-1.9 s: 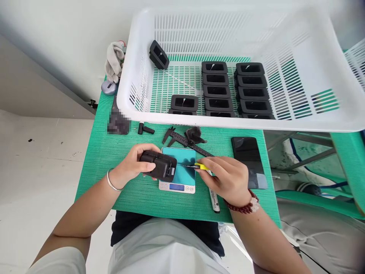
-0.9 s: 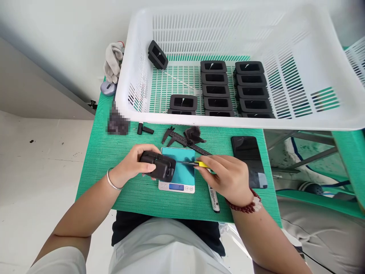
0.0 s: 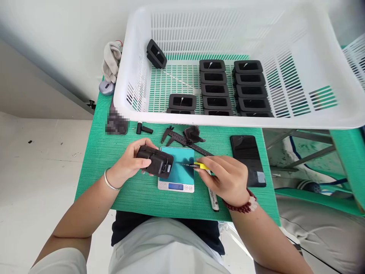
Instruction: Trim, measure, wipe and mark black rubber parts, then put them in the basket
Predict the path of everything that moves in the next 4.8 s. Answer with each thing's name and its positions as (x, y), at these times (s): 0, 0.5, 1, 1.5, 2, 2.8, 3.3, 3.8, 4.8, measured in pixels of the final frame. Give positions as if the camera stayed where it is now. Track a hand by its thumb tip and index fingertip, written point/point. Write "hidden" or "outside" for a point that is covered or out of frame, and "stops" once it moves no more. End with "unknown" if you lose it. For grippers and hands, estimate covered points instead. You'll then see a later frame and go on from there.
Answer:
black rubber part: (155, 161) (156, 162) (154, 156) (155, 158) (155, 161) (156, 161) (156, 157) (153, 153) (151, 152)
yellow and black utility knife: (204, 167) (204, 168) (198, 170) (196, 168) (202, 163) (201, 164) (202, 165) (195, 163) (193, 165)
left hand: (152, 163)/(155, 152) (152, 165)/(154, 153) (152, 156)/(151, 147) (153, 157)/(153, 149) (152, 159)/(153, 151) (153, 164)/(153, 150) (155, 161)/(156, 145) (151, 150)/(151, 143) (151, 146)/(147, 143)
right hand: (196, 165)/(198, 162) (195, 167)/(194, 164) (192, 170)/(192, 167) (189, 168)/(192, 164) (194, 163)/(197, 161) (193, 164)/(196, 162) (195, 162)/(196, 160) (188, 163)/(192, 160) (187, 164)/(190, 162)

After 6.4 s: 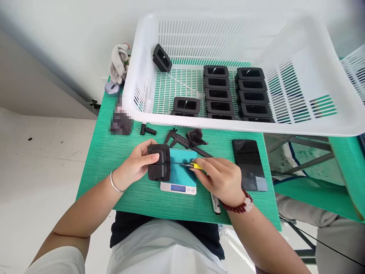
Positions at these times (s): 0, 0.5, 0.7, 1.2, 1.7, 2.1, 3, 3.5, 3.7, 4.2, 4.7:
black rubber part: (159, 162) (160, 167) (160, 168) (159, 175) (161, 170) (160, 155) (167, 159) (163, 157) (161, 156) stops
yellow and black utility knife: (198, 166) (202, 166) (194, 175) (203, 166) (207, 165) (210, 166) (207, 164) (211, 163) (208, 163) (204, 167) (208, 165)
left hand: (160, 154)/(155, 151) (162, 159)/(159, 155) (162, 160)/(160, 156) (162, 170)/(162, 164) (162, 166)/(163, 162) (152, 143)/(166, 146) (165, 159)/(172, 151) (164, 159)/(171, 151) (163, 158)/(170, 151) (161, 159)/(168, 148) (159, 159)/(168, 150)
right hand: (191, 168)/(194, 165) (192, 169)/(194, 166) (190, 174)/(191, 169) (195, 167)/(197, 164) (197, 164)/(199, 162) (199, 165)/(199, 161) (200, 162)/(202, 160) (201, 162)/(204, 159) (200, 162)/(203, 160) (197, 165)/(199, 162) (199, 165)/(200, 163)

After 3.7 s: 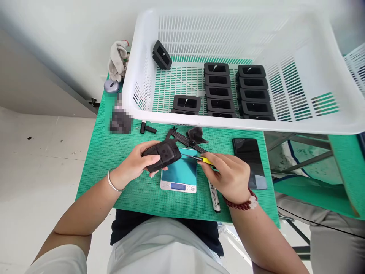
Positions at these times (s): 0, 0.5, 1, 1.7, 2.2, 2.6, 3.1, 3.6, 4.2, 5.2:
black rubber part: (161, 155) (160, 156) (160, 158) (162, 163) (159, 161) (161, 163) (163, 165) (164, 159) (160, 152) (161, 159)
yellow and black utility knife: (208, 161) (204, 165) (209, 164) (205, 170) (203, 169) (207, 163) (211, 170) (207, 167) (206, 160) (207, 164)
left hand: (164, 157)/(170, 150) (162, 157)/(169, 146) (159, 158)/(168, 149) (160, 162)/(170, 156) (160, 161)/(169, 155) (161, 163)/(169, 156) (159, 158)/(162, 155) (158, 149)/(159, 151) (163, 153)/(157, 149) (163, 155)/(159, 154)
right hand: (201, 161)/(203, 159) (197, 163)/(200, 161) (199, 164)/(201, 162) (198, 169)/(199, 165) (197, 168)/(197, 165) (199, 165)/(200, 163) (200, 169)/(200, 166) (197, 167)/(199, 165) (197, 161)/(200, 160) (198, 164)/(200, 161)

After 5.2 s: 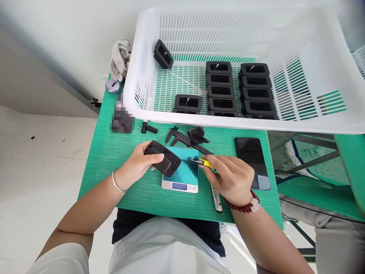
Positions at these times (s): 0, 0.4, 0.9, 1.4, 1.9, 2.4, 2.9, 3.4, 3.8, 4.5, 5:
black rubber part: (163, 158) (165, 159) (156, 153) (161, 162) (164, 178) (165, 167) (168, 158) (166, 160) (167, 160) (168, 163) (166, 159)
yellow and black utility knife: (209, 164) (211, 161) (211, 167) (199, 177) (208, 164) (215, 163) (204, 162) (197, 164) (199, 160) (195, 166) (196, 163)
left hand: (165, 154)/(160, 153) (164, 157)/(158, 152) (152, 146)/(156, 146) (162, 153)/(163, 157) (169, 177)/(165, 174) (176, 177)/(164, 169) (176, 160)/(170, 157) (172, 162)/(168, 160) (173, 163)/(168, 160) (174, 165)/(169, 163) (170, 159)/(164, 160)
right hand: (199, 163)/(201, 161) (202, 160)/(204, 159) (199, 167)/(199, 163) (194, 174)/(193, 169) (197, 168)/(198, 165) (203, 162)/(203, 160) (196, 162)/(199, 159) (191, 163)/(194, 159) (193, 161)/(194, 158) (191, 164)/(192, 160) (191, 161)/(193, 158)

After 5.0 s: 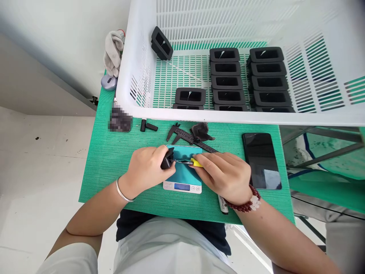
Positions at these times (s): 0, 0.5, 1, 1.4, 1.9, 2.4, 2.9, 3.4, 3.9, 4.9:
black rubber part: (167, 159) (167, 158) (166, 159) (168, 162) (170, 165) (170, 163) (170, 159) stops
yellow and black utility knife: (198, 163) (199, 160) (200, 161) (209, 166) (208, 167) (206, 169) (206, 166) (210, 164) (209, 161) (203, 166)
left hand: (170, 159)/(163, 160) (166, 158)/(162, 161) (170, 159)/(163, 161) (183, 175)/(173, 165) (185, 182)/(175, 170) (188, 182)/(176, 168) (189, 181)/(177, 163) (187, 177)/(182, 160) (189, 178)/(181, 160) (189, 180)/(180, 162)

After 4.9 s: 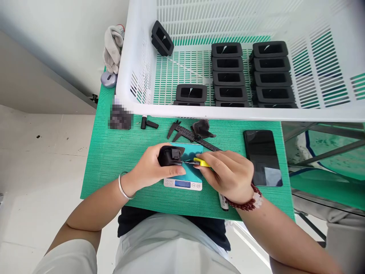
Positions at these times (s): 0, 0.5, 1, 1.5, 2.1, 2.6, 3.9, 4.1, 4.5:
black rubber part: (170, 155) (170, 155) (170, 155) (168, 153) (168, 154) (168, 155) (170, 163) (171, 164) (173, 167)
yellow and black utility knife: (204, 163) (204, 163) (204, 163) (218, 160) (212, 163) (212, 165) (222, 173) (222, 179) (222, 179)
left hand: (190, 176)/(181, 159) (189, 177)/(179, 160) (189, 174)/(175, 161) (187, 168)/(173, 160) (187, 166)/(179, 156) (187, 169)/(178, 158) (195, 182)/(176, 165) (195, 181)/(175, 164) (201, 186)/(177, 168)
right hand: (196, 164)/(197, 159) (197, 164)/(199, 159) (196, 164)/(197, 159) (208, 158)/(209, 159) (203, 162)/(204, 163) (202, 165)/(204, 166) (201, 176)/(213, 178) (199, 182)/(216, 180) (197, 188)/(214, 182)

